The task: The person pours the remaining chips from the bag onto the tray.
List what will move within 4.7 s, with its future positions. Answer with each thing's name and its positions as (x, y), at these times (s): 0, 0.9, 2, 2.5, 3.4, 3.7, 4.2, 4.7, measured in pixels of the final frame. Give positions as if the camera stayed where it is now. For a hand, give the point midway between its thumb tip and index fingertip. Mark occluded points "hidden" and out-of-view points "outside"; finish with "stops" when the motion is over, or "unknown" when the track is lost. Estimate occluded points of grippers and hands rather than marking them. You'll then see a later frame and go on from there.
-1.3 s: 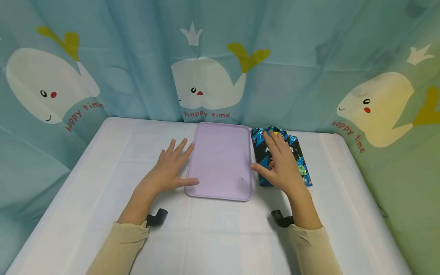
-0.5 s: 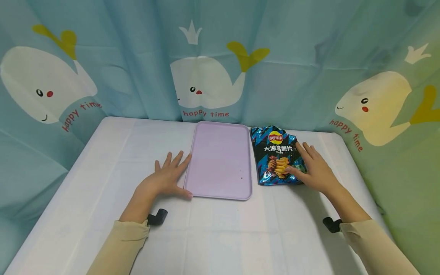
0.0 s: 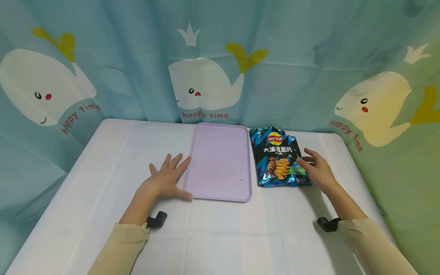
blue and black chip bag: (278, 157) (281, 158) (276, 149) (269, 149) (254, 155) (253, 155) (254, 152) (254, 152)
right hand: (303, 153) (305, 150) (299, 139) (291, 137) (262, 140) (256, 140) (248, 133) (244, 132)

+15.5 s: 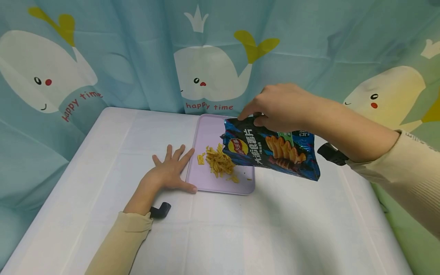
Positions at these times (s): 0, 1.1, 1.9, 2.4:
blue and black chip bag: (270, 147) (270, 147) (265, 148) (286, 152)
right hand: (246, 122) (247, 119) (283, 124) (317, 145)

